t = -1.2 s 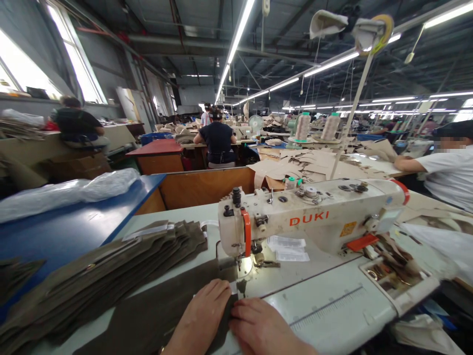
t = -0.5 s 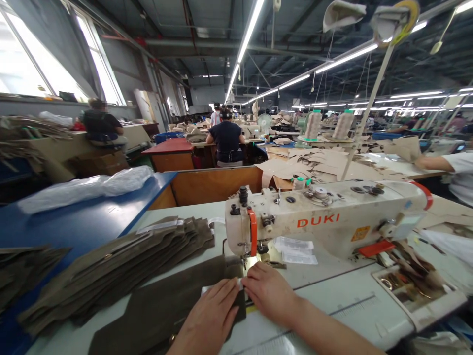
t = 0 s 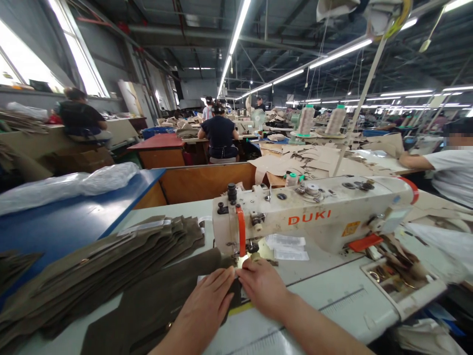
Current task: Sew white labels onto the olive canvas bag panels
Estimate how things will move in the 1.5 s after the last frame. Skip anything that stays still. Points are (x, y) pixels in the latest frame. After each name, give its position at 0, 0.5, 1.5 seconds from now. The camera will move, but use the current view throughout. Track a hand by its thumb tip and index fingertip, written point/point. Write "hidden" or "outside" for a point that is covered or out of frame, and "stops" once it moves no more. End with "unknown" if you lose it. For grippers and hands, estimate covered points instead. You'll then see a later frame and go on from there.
olive canvas bag panel: (163, 306) (164, 301) (166, 292)
white label: (218, 277) (220, 273) (219, 262)
left hand: (229, 293)/(236, 274) (230, 288)/(238, 270) (229, 272)/(234, 261)

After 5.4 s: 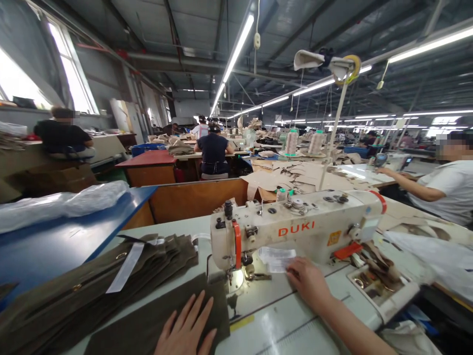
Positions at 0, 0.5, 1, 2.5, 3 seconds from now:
white label: hidden hidden hidden (208, 314) (221, 301)
right hand: (291, 270)/(288, 275) (290, 269)/(289, 278) (288, 268)/(285, 274) (227, 303)/(221, 300) (223, 309)/(226, 312)

